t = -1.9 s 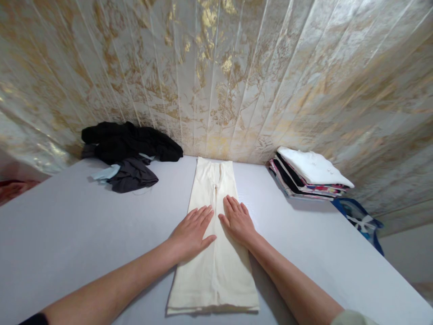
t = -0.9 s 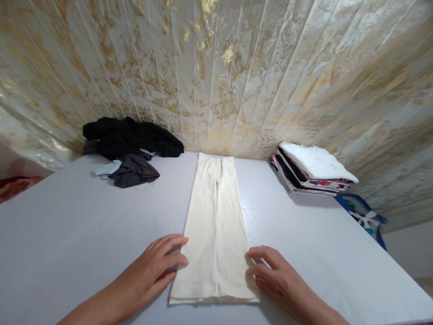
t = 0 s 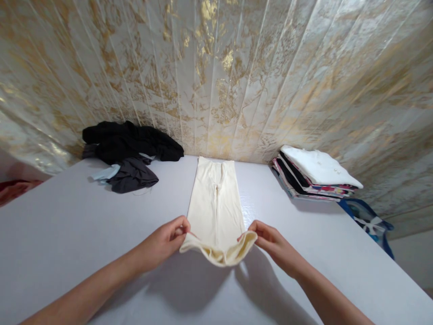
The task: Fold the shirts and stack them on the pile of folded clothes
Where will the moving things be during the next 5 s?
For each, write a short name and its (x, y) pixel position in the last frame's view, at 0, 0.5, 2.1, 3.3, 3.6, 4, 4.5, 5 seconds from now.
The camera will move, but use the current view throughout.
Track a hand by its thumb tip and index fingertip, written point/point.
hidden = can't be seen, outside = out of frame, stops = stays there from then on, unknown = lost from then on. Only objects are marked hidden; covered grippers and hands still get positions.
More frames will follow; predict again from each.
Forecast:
cream T-shirt with purple LOVELY print: (216, 215) (216, 198) (216, 199) (217, 201) stops
left hand: (193, 233)/(190, 237) (200, 205)/(194, 195) (196, 209)/(199, 195) (199, 220)/(203, 206) (198, 207)/(197, 197) (199, 208)/(197, 194) (199, 214)/(199, 195) (200, 218)/(202, 200)
right hand: (249, 234)/(250, 239) (236, 205)/(239, 193) (262, 243)/(251, 247) (237, 223)/(232, 207) (239, 216)/(235, 204) (239, 218)/(234, 206) (239, 223)/(234, 206) (240, 227)/(232, 212)

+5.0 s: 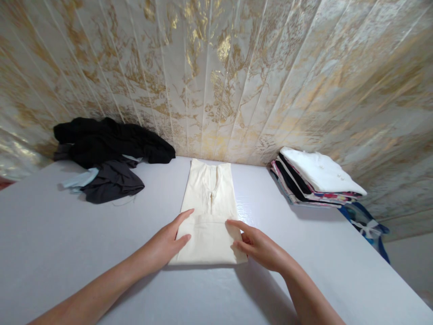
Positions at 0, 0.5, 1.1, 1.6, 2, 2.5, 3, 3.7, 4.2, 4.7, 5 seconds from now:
cream T-shirt with purple LOVELY print: (209, 214) (210, 215) (212, 227) (211, 234) (210, 233) (211, 236) (211, 236) (211, 236) (211, 236) (212, 232) (216, 242)
left hand: (190, 235)/(194, 211) (190, 237)/(193, 213) (192, 244)/(199, 235) (185, 265)/(192, 257) (180, 267)/(190, 254) (171, 285)/(180, 244) (169, 266)/(177, 239) (183, 319)/(203, 276) (163, 294)/(194, 276) (169, 292)/(189, 276) (173, 268)/(174, 270)
right hand: (236, 244)/(228, 224) (236, 247)/(226, 228) (235, 245)/(230, 244) (242, 272)/(242, 275) (245, 271)/(241, 271) (246, 294)/(234, 260) (253, 289)/(242, 261) (237, 306)/(226, 265) (247, 299)/(227, 277) (251, 285)/(235, 282) (262, 268)/(261, 281)

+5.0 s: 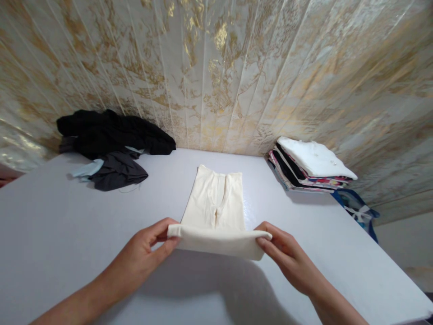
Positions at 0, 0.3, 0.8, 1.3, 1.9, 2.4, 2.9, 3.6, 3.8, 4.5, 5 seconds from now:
cream T-shirt with purple LOVELY print: (216, 218) (220, 199) (217, 198) (217, 196) (218, 197) (217, 195) (218, 195) (218, 195) (218, 195) (219, 188) (212, 191)
left hand: (179, 238)/(180, 241) (206, 170)/(206, 173) (200, 174)/(203, 165) (200, 175)/(205, 170) (201, 171)/(198, 173) (199, 170)/(197, 170) (199, 168)/(198, 169) (201, 167)/(200, 166) (199, 167)/(200, 165) (204, 163)/(202, 163) (180, 208)/(193, 209)
right hand: (257, 235)/(256, 247) (247, 177)/(249, 185) (239, 182)/(237, 172) (240, 183)/(236, 178) (241, 182)/(238, 178) (241, 180)/(241, 177) (242, 180)/(241, 178) (239, 179)/(239, 179) (240, 179)/(239, 180) (239, 169)/(243, 168) (253, 212)/(245, 211)

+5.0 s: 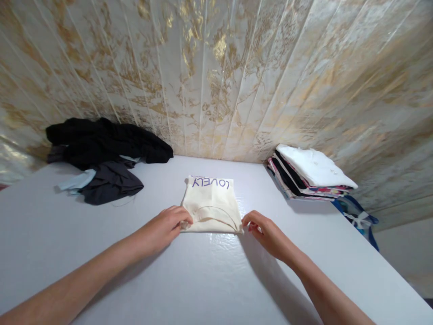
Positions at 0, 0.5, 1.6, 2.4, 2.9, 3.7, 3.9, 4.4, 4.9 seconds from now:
cream T-shirt with purple LOVELY print: (212, 204) (210, 208) (213, 234) (196, 225) (192, 230) (196, 216) stops
left hand: (177, 225)/(192, 225) (190, 232)/(190, 231) (198, 243)/(203, 220) (172, 208)/(182, 198) (173, 208)/(171, 202) (208, 190)/(210, 190) (211, 187)/(213, 186) (213, 185)/(212, 186) (218, 184)/(216, 188)
right hand: (255, 227)/(246, 227) (234, 220)/(228, 220) (218, 212)/(221, 195) (229, 227)/(222, 211) (227, 218)/(225, 207) (223, 189)/(219, 187) (222, 190)/(220, 188) (220, 186)/(220, 187) (219, 184)/(215, 187)

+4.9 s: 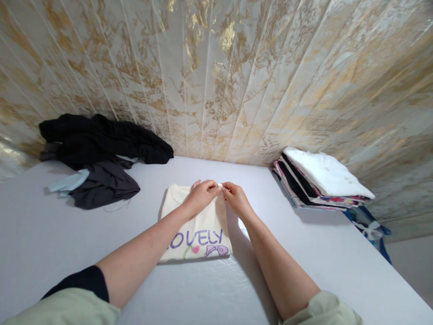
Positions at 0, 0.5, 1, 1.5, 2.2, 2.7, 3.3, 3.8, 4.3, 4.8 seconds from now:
left hand: (220, 188)/(218, 193) (219, 186)/(221, 186) (220, 187)/(221, 186) (218, 185)/(220, 186) (217, 188)/(215, 190) (218, 188)/(216, 186) (217, 187)/(216, 187) (215, 188)/(223, 181) (220, 200)/(221, 206) (222, 201)/(221, 207)
right hand: (221, 189)/(217, 191) (217, 190)/(217, 195) (217, 188)/(217, 195) (217, 200)/(219, 201) (223, 242)/(228, 244) (227, 235)/(225, 214) (226, 208)/(217, 206) (228, 206)/(223, 206) stops

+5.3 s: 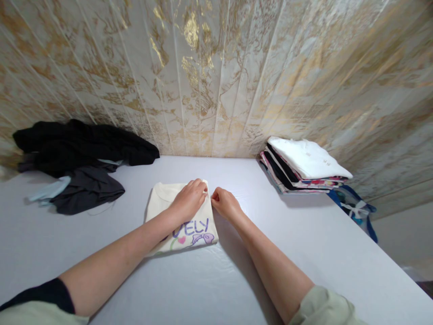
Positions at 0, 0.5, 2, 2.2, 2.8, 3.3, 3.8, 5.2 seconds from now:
cream T-shirt with purple LOVELY print: (181, 220) (180, 216) (174, 221) (175, 221) (177, 220) (174, 220) (175, 220) (171, 221)
left hand: (205, 194)/(208, 194) (207, 212)/(210, 199) (151, 200)/(153, 208) (150, 202)/(154, 211) (151, 201)/(153, 204) (150, 199)/(155, 205) (149, 203)/(152, 205) (151, 198)/(148, 208)
right hand: (213, 200)/(213, 200) (210, 194)/(205, 193) (156, 185)/(156, 183) (158, 187)/(155, 182) (159, 189)/(159, 188) (160, 184)/(157, 183) (155, 186)/(153, 184) (151, 183)/(155, 187)

